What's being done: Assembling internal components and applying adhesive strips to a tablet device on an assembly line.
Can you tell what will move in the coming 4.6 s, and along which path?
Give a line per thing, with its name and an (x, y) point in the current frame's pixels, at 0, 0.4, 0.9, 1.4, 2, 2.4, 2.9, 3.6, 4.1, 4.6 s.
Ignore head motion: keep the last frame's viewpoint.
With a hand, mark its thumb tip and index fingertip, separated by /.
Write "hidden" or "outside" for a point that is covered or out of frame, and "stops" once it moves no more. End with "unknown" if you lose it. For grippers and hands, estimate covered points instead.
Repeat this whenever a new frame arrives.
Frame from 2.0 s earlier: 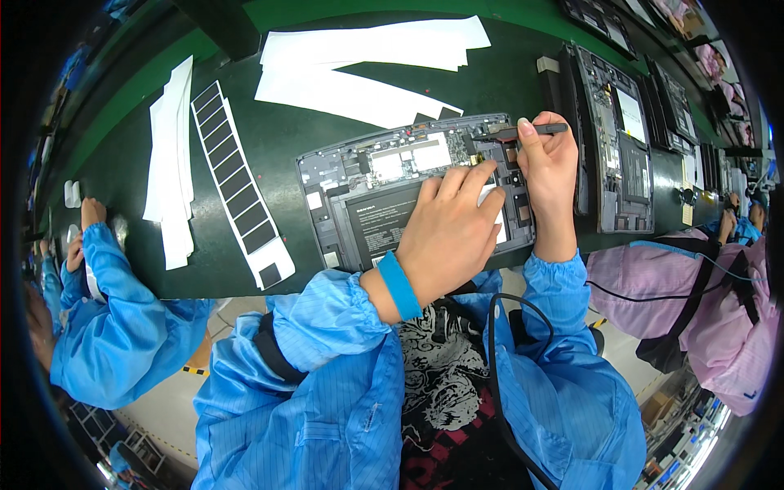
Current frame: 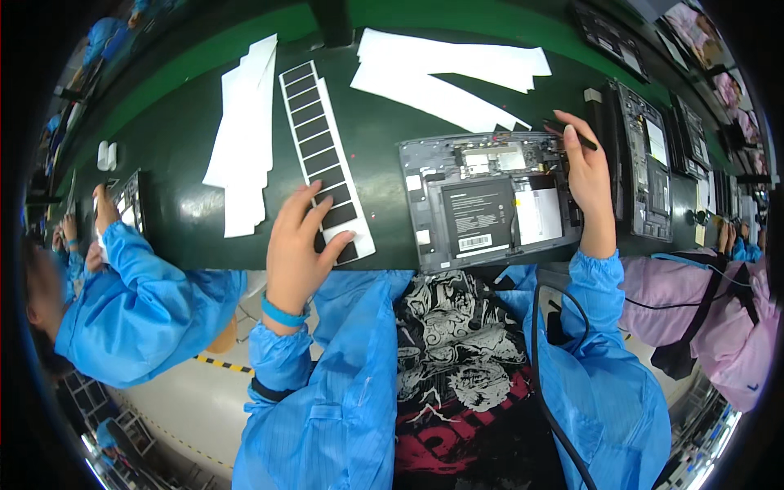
black tweezers: (571, 136) (570, 140) (578, 130) (534, 96) (530, 95) (535, 93) (542, 95) (563, 123) (550, 132) (549, 133)
white backing strip with a few black stickers: (439, 98) (452, 107) (436, 103) (440, 97) stops
small black adhesive piece: hidden hidden hidden hidden hidden hidden (510, 96) (522, 128) (495, 139) (502, 139)
left hand: (336, 225)/(330, 198) (444, 107)/(478, 105) (438, 101)/(464, 87) (479, 135)/(485, 118) (483, 139)/(487, 120) unknown
right hand: (568, 126)/(554, 118) (569, 131)/(553, 121) (579, 117)/(558, 117) (523, 92)/(518, 99) (522, 91)/(514, 89) (525, 89)/(521, 95) (529, 90)/(520, 80) (551, 114)/(537, 108) (536, 126)/(524, 122) (537, 125)/(524, 122)

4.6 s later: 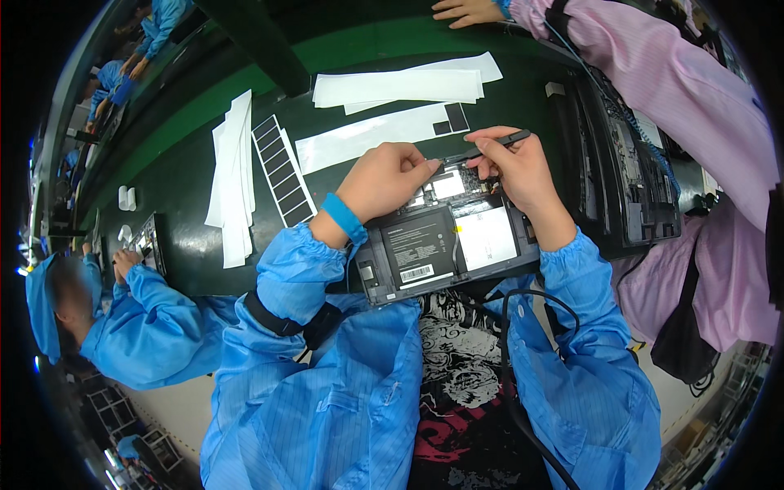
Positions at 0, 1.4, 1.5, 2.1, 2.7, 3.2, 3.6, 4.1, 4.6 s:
opened tablet with exposed battery: (446, 229) (446, 229) (446, 229) (446, 229) (440, 221) (227, 215) (211, 201) (196, 228) (196, 228)
opened tablet with exposed battery: (635, 165) (635, 165) (635, 165) (635, 165) (635, 165) (635, 165) (635, 165) (635, 165) (640, 145)
black tweezers: (495, 146) (484, 153) (485, 153) (518, 136) hidden hidden hidden hidden hidden
left hand: (434, 165)/(415, 176) (433, 163)/(407, 172) (435, 161)/(407, 169) (440, 170)/(415, 171) (390, 274)/(352, 225) (192, 264)/(177, 244) (192, 230)/(178, 230) (608, 208)/(583, 152) (655, 218)/(626, 141)
right hand: (479, 141)/(468, 140) (468, 154)/(463, 153) (468, 154)/(464, 152) (506, 125)/(498, 131) (551, 200)/(544, 181) (322, 166)/(311, 136) (244, 164)/(238, 150) (673, 160)/(678, 154) (670, 184)/(671, 176)

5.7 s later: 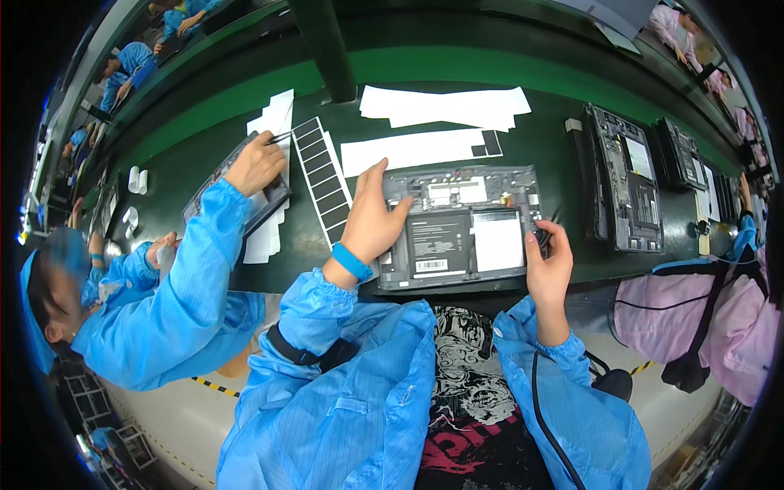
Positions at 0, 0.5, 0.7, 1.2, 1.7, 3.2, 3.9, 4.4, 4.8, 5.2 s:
black tweezers: hidden (542, 121) (520, 132) (522, 135) (519, 137) (523, 139) (534, 132) (508, 165) stops
small black adhesive piece: hidden hidden hidden (488, 138) (488, 138) (491, 141) (487, 135) (463, 172) stops
left hand: (409, 197)/(387, 159) (488, 185)/(471, 155) (490, 184)/(472, 155) (488, 189)/(472, 157) (488, 189)/(473, 157) (486, 179)/(474, 158) (483, 178)/(472, 153) (457, 174)/(447, 184) stops
right hand: (529, 236)/(538, 225) (532, 118)/(518, 124) (508, 127)/(503, 132) (508, 131)/(504, 137) (506, 132)/(500, 135) (511, 133)/(505, 138) (531, 123)/(522, 122) (503, 155)/(496, 159) (496, 159)/(493, 163) (495, 158)/(493, 163)

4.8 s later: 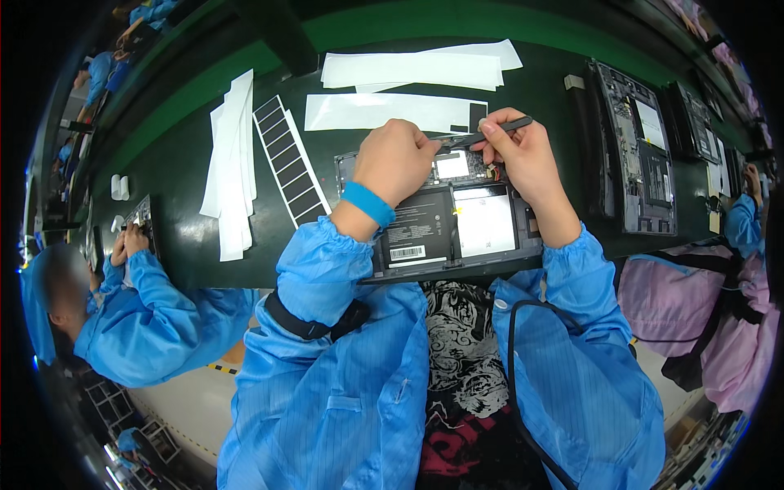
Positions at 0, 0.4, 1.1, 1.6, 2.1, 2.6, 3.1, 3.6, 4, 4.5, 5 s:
black tweezers: (494, 132) (494, 130) (492, 132) (493, 126) (508, 128) (528, 120) (352, 205) (361, 200) (362, 199) (365, 194) (367, 202)
left hand: (436, 145)/(419, 152) (440, 148)/(421, 153) (438, 150)/(419, 153) (439, 152)/(419, 152) (442, 151)/(395, 141) (423, 170)/(393, 157) (324, 239)/(314, 207) (334, 235)/(322, 219) stops
right hand: (482, 123)/(479, 128) (481, 123)/(479, 128) (481, 122)/(479, 128) (490, 113)/(487, 121) (505, 113)/(501, 125) (534, 108)/(518, 112) (350, 191)/(357, 191) (349, 198)/(357, 198) (345, 202)/(354, 201) (348, 194)/(353, 196) (351, 205)/(349, 194)

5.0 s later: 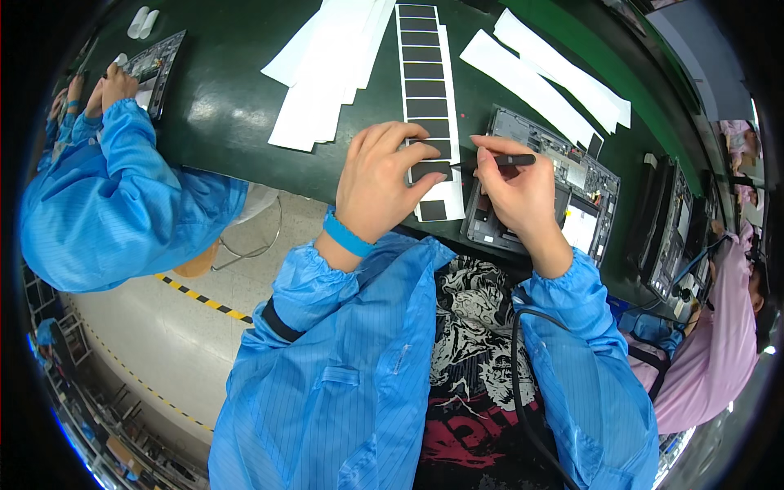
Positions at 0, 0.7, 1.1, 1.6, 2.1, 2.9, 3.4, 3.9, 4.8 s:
black tweezers: (495, 162) (498, 173) (617, 183) (594, 166) (581, 157) (578, 157) (578, 156) (585, 155) (502, 172)
small black adhesive piece: (434, 171) (435, 173) (578, 157) (553, 147) (537, 150) (536, 150) (535, 148) hidden hidden
left hand: (433, 177)/(431, 158) (433, 168)/(429, 156) (431, 178)/(423, 155) (503, 158)/(498, 145) (505, 151)/(498, 138) (529, 189)/(540, 152) (522, 185)/(533, 157) (526, 180)/(541, 142) (426, 204)/(430, 167)
right hand: (478, 156)/(474, 143) (480, 165)/(476, 146) (626, 180)/(613, 168) (598, 157)/(586, 152) (584, 147)/(571, 145) (582, 147)/(569, 146) (582, 145)/(569, 145) (595, 146)/(579, 145) (486, 167)/(483, 169)

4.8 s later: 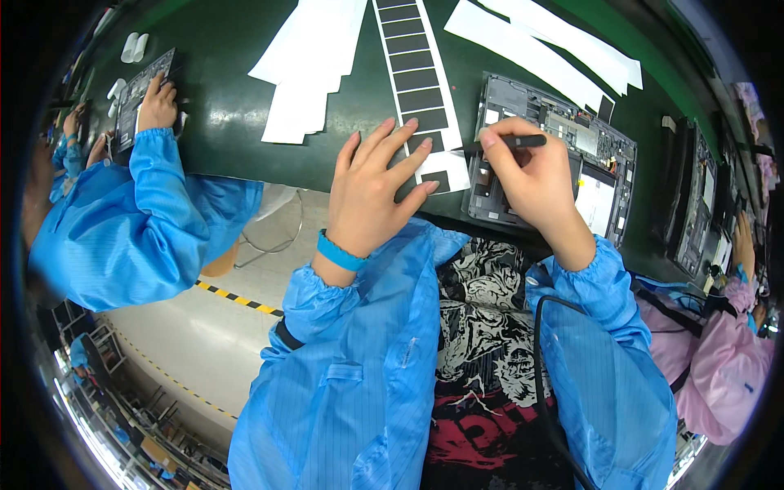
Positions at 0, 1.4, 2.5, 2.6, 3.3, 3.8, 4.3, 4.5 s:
black tweezers: (502, 143) (513, 179) (637, 167) (637, 167) (631, 171) stops
small black adhesive piece: (436, 181) (452, 176) (596, 142) (596, 142) (591, 150) (592, 148) hidden hidden
left hand: (428, 183)/(428, 145) (434, 215)/(439, 181) (601, 191)/(609, 160) (603, 194)/(610, 164) (599, 207)/(614, 179) (595, 207)/(613, 179) (604, 209)/(618, 161) (603, 210)/(614, 156)
right hand: (484, 139)/(483, 141) (497, 165)/(490, 149) (637, 160)/(627, 154) (637, 160)/(627, 155) (630, 164)/(621, 160) stops

